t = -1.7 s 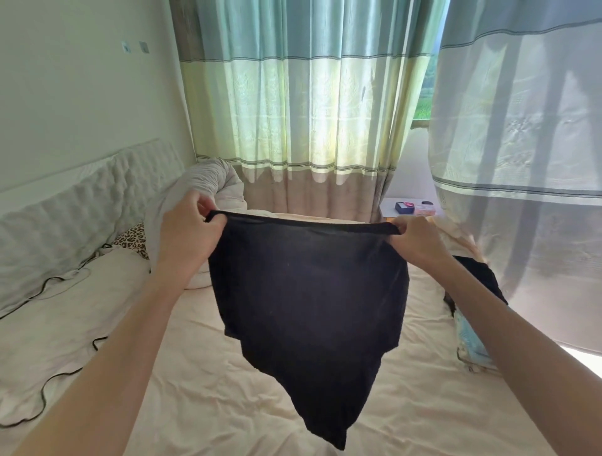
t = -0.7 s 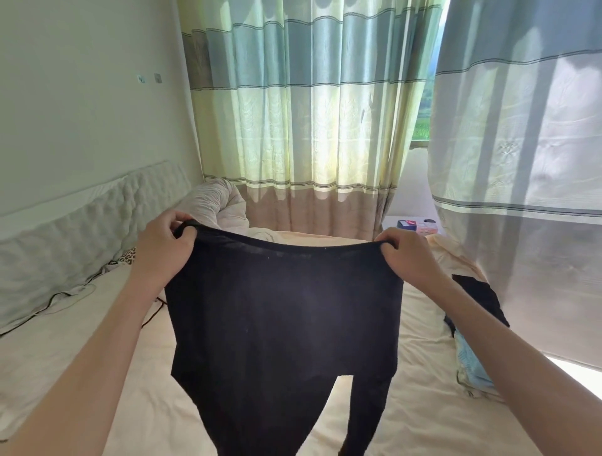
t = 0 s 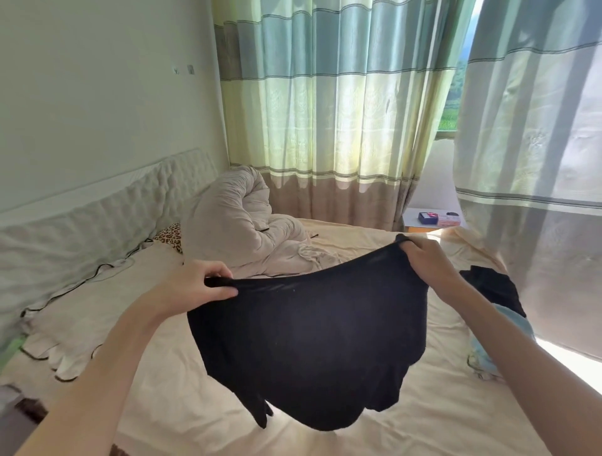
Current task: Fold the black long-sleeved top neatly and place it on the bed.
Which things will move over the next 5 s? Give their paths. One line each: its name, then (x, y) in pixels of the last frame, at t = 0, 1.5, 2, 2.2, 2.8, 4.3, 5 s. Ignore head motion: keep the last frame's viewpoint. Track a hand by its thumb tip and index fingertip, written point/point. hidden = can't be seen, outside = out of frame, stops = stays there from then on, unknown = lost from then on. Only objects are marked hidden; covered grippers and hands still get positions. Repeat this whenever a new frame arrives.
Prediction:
black long-sleeved top: (315, 338) (257, 404) outside outside outside (260, 452) outside
left hand: (235, 289)/(233, 287) (263, 255)/(259, 263) (272, 283)/(265, 292) (247, 275)/(250, 286) (232, 278)/(236, 294) (155, 277)/(156, 253) (116, 363)/(136, 351)
right hand: (399, 238)/(385, 248) (318, 248)/(303, 250) (323, 265)/(302, 262) (320, 264)/(300, 255) (307, 314)/(307, 309) (395, 356)/(392, 346) (380, 410)/(370, 414)

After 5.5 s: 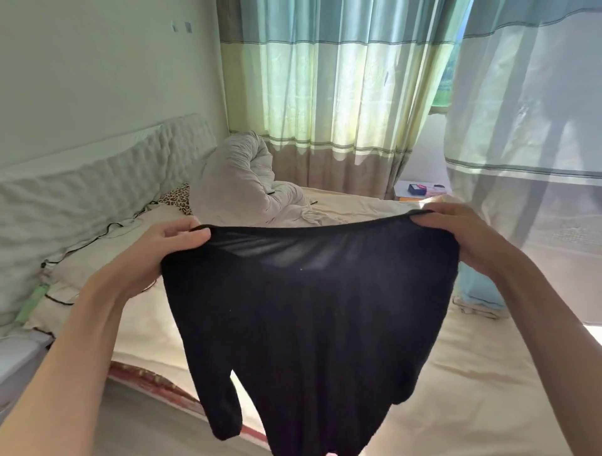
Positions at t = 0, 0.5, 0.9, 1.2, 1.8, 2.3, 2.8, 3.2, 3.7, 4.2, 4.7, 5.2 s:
black long-sleeved top: (309, 334) (293, 285) (295, 269) (295, 293) (297, 320) (298, 321) (277, 302) (276, 303) (286, 316) (280, 308) (285, 315) (282, 310)
left hand: (213, 243)/(211, 249) (227, 204)/(227, 204) (250, 220)/(244, 222) (259, 241)/(252, 244) (248, 290)/(242, 286) (236, 328)/(233, 330) (191, 294)/(191, 299) (183, 303)/(186, 308) (196, 306)/(193, 311) (191, 293)/(185, 299) (184, 330)/(184, 318) (163, 321)/(163, 326)
right hand: (405, 216)/(404, 225) (368, 212)/(367, 213) (327, 218)/(333, 226) (322, 245)/(328, 254) (300, 291)/(304, 284) (273, 333)/(278, 320) (245, 338)/(255, 324) (254, 333)/(256, 326) (225, 305)/(225, 309) (234, 291)/(233, 294) (227, 303)/(225, 308) (222, 312)/(219, 315)

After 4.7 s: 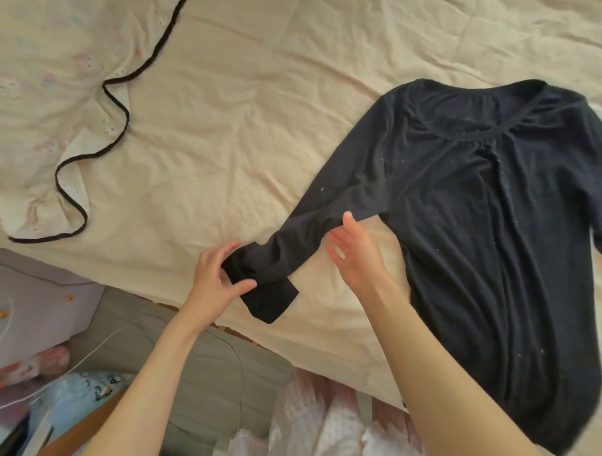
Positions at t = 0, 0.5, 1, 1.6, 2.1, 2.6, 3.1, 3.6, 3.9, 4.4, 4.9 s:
black long-sleeved top: (494, 259) (494, 255) (498, 256) (494, 253) (488, 252) (488, 252) (482, 254) (490, 283) (488, 295) (475, 287) (468, 275)
left hand: (253, 278)/(240, 240) (198, 270)/(203, 278) (269, 197)/(273, 195) (282, 167)/(279, 173) (308, 238)/(309, 205) (437, 347)/(430, 353) (432, 371)/(421, 365) (386, 412)/(391, 415) (399, 434)/(394, 438) (358, 422)/(354, 403) (384, 443)/(372, 428)
right hand: (341, 214)/(334, 220) (331, 234)/(321, 234) (330, 233)/(324, 232) (320, 227)/(317, 229) (390, 262)/(384, 258) (585, 362)/(594, 357) (566, 390)/(574, 386) outside outside outside (587, 448)/outside

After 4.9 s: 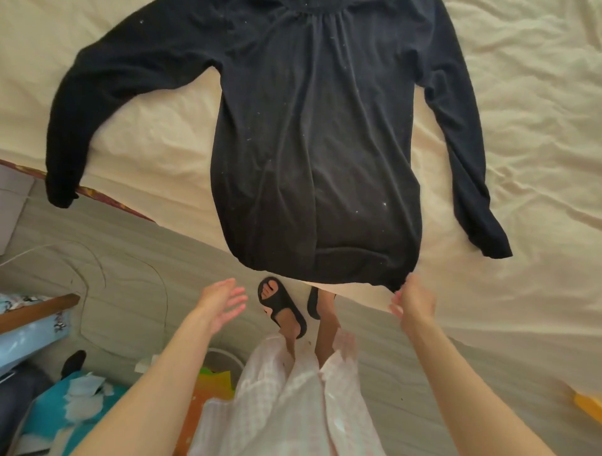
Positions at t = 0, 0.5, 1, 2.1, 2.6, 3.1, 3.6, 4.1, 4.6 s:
black long-sleeved top: (315, 132) (315, 128) (318, 138) (326, 133) (333, 122) (342, 114) (352, 112) (314, 127) (314, 127)
left hand: (235, 284)/(235, 281) (254, 255)/(261, 260) (196, 276)/(208, 269) (250, 282)/(244, 265) (447, 203)/(421, 194) (459, 182)/(441, 186) (370, 174)/(385, 167) (292, 102)/(289, 95) (371, 46)/(359, 35)
right hand: (409, 276)/(400, 287) (397, 267)/(378, 268) (444, 292)/(428, 279) (485, 281)/(477, 284) (499, 218)/(497, 206) (495, 208)/(477, 213) (431, 147)/(421, 147) (395, 114)/(388, 123) (404, 81)/(390, 82)

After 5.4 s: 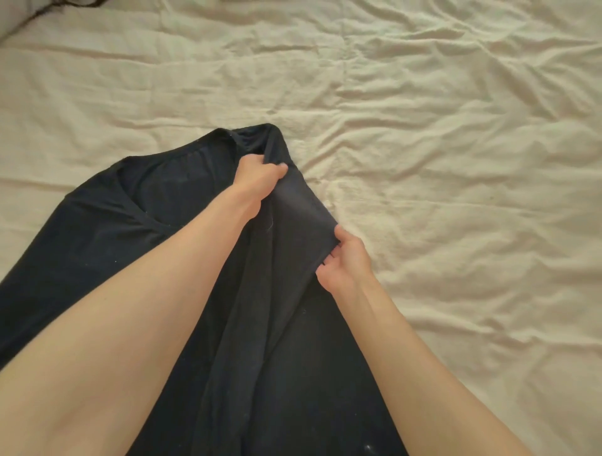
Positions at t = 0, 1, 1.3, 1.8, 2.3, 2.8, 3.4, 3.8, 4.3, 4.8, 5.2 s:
black long-sleeved top: (230, 324) (240, 324) (240, 332) (233, 334) (234, 340) (234, 356) (236, 366) (236, 373) (233, 375) (172, 399) (126, 407)
left hand: (287, 163)/(289, 166) (241, 367)/(238, 359) (159, 353)/(170, 359) (174, 409)/(183, 407) outside/(181, 439) outside outside outside outside outside outside
right hand: (327, 226)/(318, 227) (266, 338)/(267, 341) (280, 333)/(278, 329) (244, 375)/(244, 368) (205, 410)/(220, 397) outside outside outside outside (80, 444)/(87, 396) (37, 434)/(67, 401)

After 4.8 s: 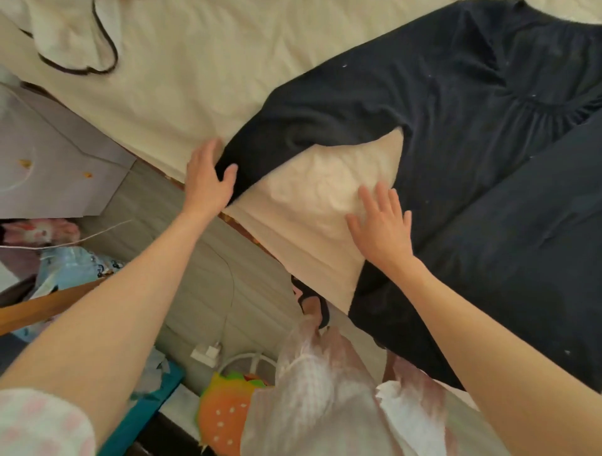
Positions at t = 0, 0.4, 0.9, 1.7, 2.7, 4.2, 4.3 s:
black long-sleeved top: (499, 221) (497, 201) (498, 197) (510, 210) (558, 267) (553, 237) (553, 237)
left hand: (234, 162)/(214, 137) (282, 198)/(289, 186) (307, 194)/(300, 171) (297, 212)/(291, 190) (541, 412)/(541, 383) (454, 273)/(449, 258) (432, 225)/(429, 210)
right hand: (350, 214)/(362, 184) (360, 183)/(363, 176) (338, 179)/(342, 171) (308, 184)/(302, 187) (521, 336)/(525, 328) outside (589, 227)/(600, 243)

